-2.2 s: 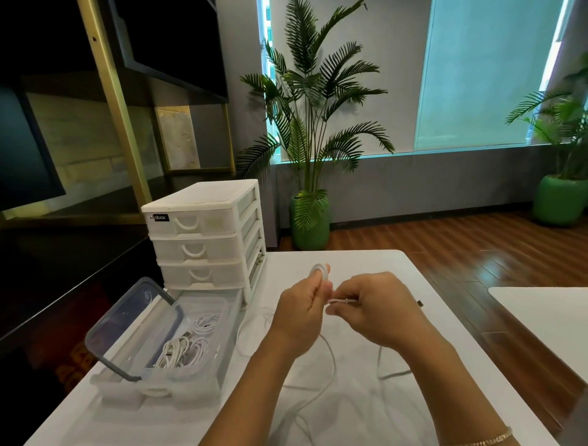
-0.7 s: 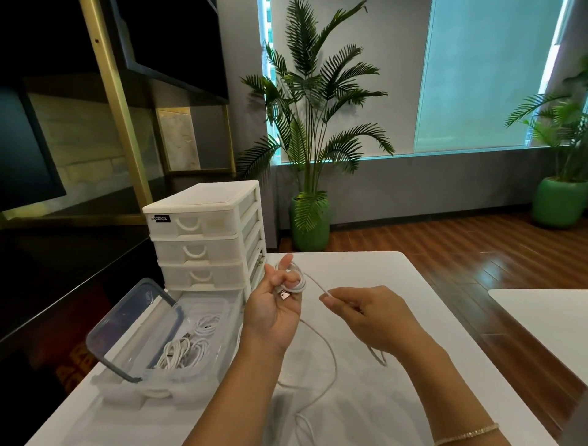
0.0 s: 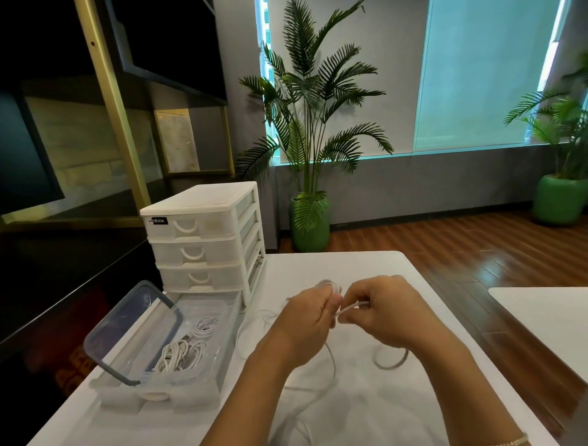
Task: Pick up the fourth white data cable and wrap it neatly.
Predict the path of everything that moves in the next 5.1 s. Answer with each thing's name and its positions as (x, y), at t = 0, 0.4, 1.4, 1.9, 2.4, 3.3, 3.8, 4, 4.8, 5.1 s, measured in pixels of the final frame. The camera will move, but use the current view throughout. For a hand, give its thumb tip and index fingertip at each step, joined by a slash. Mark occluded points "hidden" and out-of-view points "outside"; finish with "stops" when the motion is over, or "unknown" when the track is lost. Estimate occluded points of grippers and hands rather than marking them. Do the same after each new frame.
white data cable: (332, 291) (355, 297) (343, 305) (318, 295) (322, 287) (346, 303) (365, 313) (351, 304) (332, 292) (333, 298)
left hand: (339, 287)/(341, 304) (348, 290)/(355, 313) (321, 268)/(336, 301) (294, 263)/(318, 274) (329, 277)/(333, 299) (350, 292)/(352, 305) (360, 295)/(357, 282) (345, 282)/(341, 282) (325, 274)/(335, 286) (329, 278)/(332, 266)
right hand: (334, 305)/(333, 302) (353, 295)/(351, 293) (340, 289)/(339, 297) (329, 286)/(322, 292) (322, 314)/(320, 320) (344, 269)/(345, 278) (358, 278)/(350, 296) (378, 250)/(347, 266) (333, 289)/(331, 301) (346, 291)/(353, 314)

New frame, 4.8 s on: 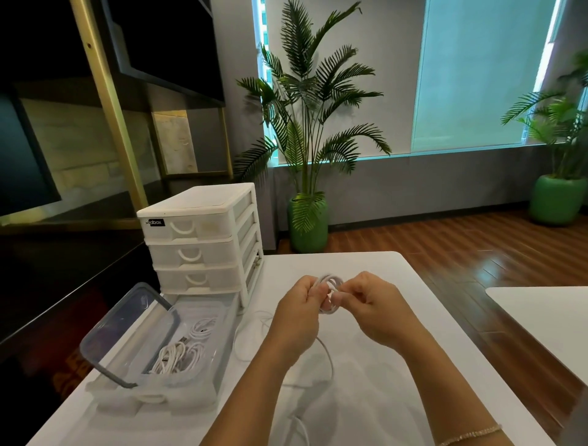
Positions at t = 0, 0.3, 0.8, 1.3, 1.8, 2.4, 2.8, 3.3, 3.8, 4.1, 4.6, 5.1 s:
white data cable: (329, 292) (330, 299) (330, 307) (358, 309) (363, 316) (331, 303) (330, 297) (332, 310) (330, 297) (331, 299) (335, 288) (334, 291)
left hand: (322, 275)/(332, 287) (326, 279)/(329, 267) (324, 292)/(329, 274) (354, 292)/(355, 279) (363, 302)/(365, 276) (325, 287)/(327, 286) (332, 286)/(328, 274) (336, 297)/(341, 292) (332, 281)/(324, 270) (332, 280)/(327, 270) (355, 305)/(342, 295) (340, 300)/(344, 297)
right hand: (329, 290)/(328, 302) (343, 292)/(349, 315) (344, 269)/(348, 299) (367, 265)/(358, 285) (359, 272)/(344, 289) (337, 292)/(340, 292) (334, 288)/(332, 299) (346, 283)/(345, 291) (337, 286)/(330, 281) (333, 292)/(327, 288) (338, 284)/(340, 287) (340, 293)/(337, 293)

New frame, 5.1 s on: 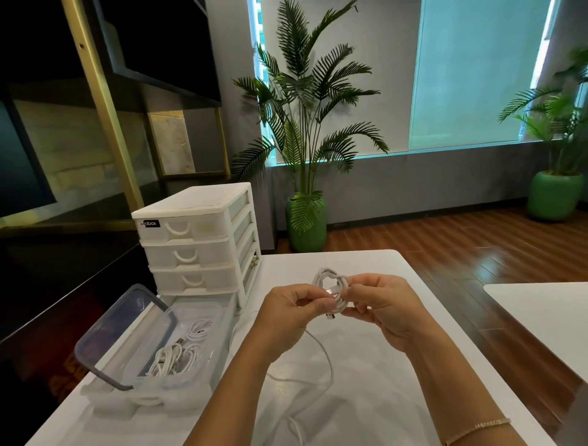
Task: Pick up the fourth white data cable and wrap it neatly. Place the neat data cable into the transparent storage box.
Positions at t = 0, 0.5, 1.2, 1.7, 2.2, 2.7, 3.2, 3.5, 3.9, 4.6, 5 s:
white data cable: (331, 291) (339, 292) (329, 287) (320, 290) (319, 293) (331, 297) (329, 295) (318, 292) (299, 275) (174, 313) (173, 329)
left hand: (336, 299)/(340, 296) (332, 290)/(337, 292) (324, 287)/(330, 284) (323, 288)/(317, 287) (329, 289)/(308, 274) (334, 298)/(336, 281) (327, 287)/(326, 279) (313, 280)/(307, 271) (299, 266)/(288, 268) (158, 291)/(156, 288) (160, 298)/(160, 295)
right hand: (336, 292)/(333, 293) (344, 291)/(335, 296) (332, 288)/(343, 261) (319, 287)/(332, 264) (323, 286)/(329, 282) (333, 287)/(345, 266) (326, 290)/(335, 268) (314, 288)/(329, 268) (307, 274)/(303, 273) (179, 302)/(190, 304) (179, 312)/(194, 312)

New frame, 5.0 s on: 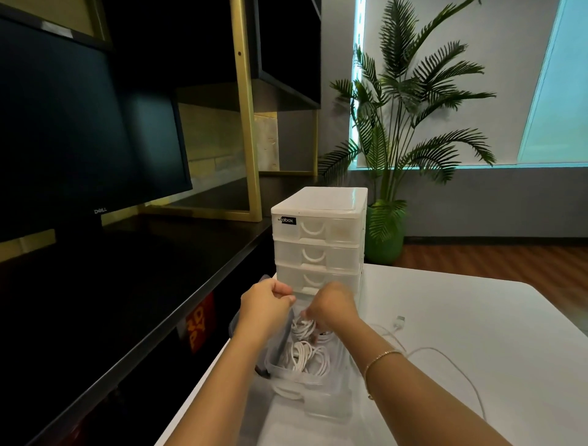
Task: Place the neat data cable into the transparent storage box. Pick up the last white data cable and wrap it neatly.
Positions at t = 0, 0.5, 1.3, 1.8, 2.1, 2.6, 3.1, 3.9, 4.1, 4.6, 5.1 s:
white data cable: (457, 367) (457, 367) outside outside outside outside outside outside outside outside outside
left hand: (292, 293)/(292, 291) (332, 287)/(333, 286) (415, 344)/(425, 336) (449, 324)/(448, 319) (448, 318)/(446, 310) (439, 303)/(460, 323) (424, 301)/(439, 295) (473, 331)/(492, 349) (481, 333)/(512, 360) (432, 300)/(453, 299) (454, 326)/(448, 305)
right hand: (300, 309)/(314, 312) (345, 291)/(348, 292) (524, 393)/(498, 397) (462, 313)/(469, 310) (483, 288)/(475, 320) (468, 347)/(487, 342) (453, 322)/(443, 327) (496, 316)/(486, 330) (503, 312)/(493, 322) (465, 334)/(448, 332) (457, 336)/(446, 339)

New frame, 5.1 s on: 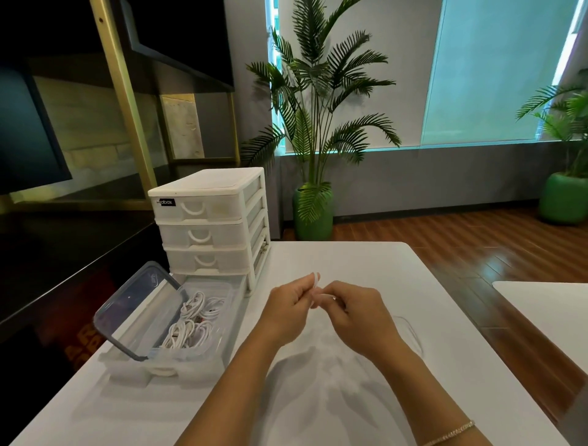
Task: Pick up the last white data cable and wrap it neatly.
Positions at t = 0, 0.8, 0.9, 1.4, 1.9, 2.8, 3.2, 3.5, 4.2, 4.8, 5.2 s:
white data cable: (317, 283) (330, 286) (331, 285) (295, 275) (305, 272) (330, 286) (299, 275) (291, 277) (329, 284) (326, 288) (318, 283)
left hand: (317, 282)/(318, 265) (325, 280)/(339, 299) (322, 278)/(338, 297) (278, 257)/(298, 249) (306, 267)/(320, 264) (324, 280)/(339, 301) (281, 253)/(298, 249) (274, 253)/(289, 246) (326, 279)/(339, 303) (312, 270)/(332, 287) (301, 262)/(319, 269)
right hand: (315, 289)/(310, 294) (334, 277)/(333, 282) (335, 277)/(333, 282) (314, 291)/(310, 287) (307, 297)/(306, 301) (337, 273)/(331, 273) (319, 282)/(316, 276) (306, 298)/(299, 287) (332, 274)/(327, 277) (345, 265)/(339, 262) (330, 275)/(323, 284)

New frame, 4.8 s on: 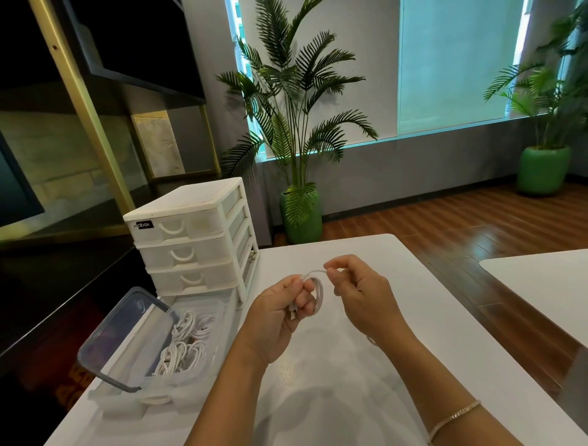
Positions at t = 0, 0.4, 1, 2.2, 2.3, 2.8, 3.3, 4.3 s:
white data cable: (313, 292) (305, 287) (306, 291) (325, 300) (323, 302) (316, 294) (314, 287) (306, 295)
left hand: (297, 275)/(318, 289) (286, 269)/(303, 273) (287, 272)/(304, 276) (319, 278)/(328, 286) (320, 279)/(326, 280) (299, 270)/(312, 273) (303, 269)/(315, 274) (292, 275)/(298, 279)
right hand: (329, 266)/(324, 263) (316, 278)/(311, 288) (312, 286)/(303, 278) (319, 301)/(320, 310) (322, 305)/(317, 312) (301, 299)/(310, 293) (309, 290)/(316, 290) (310, 293)/(307, 306)

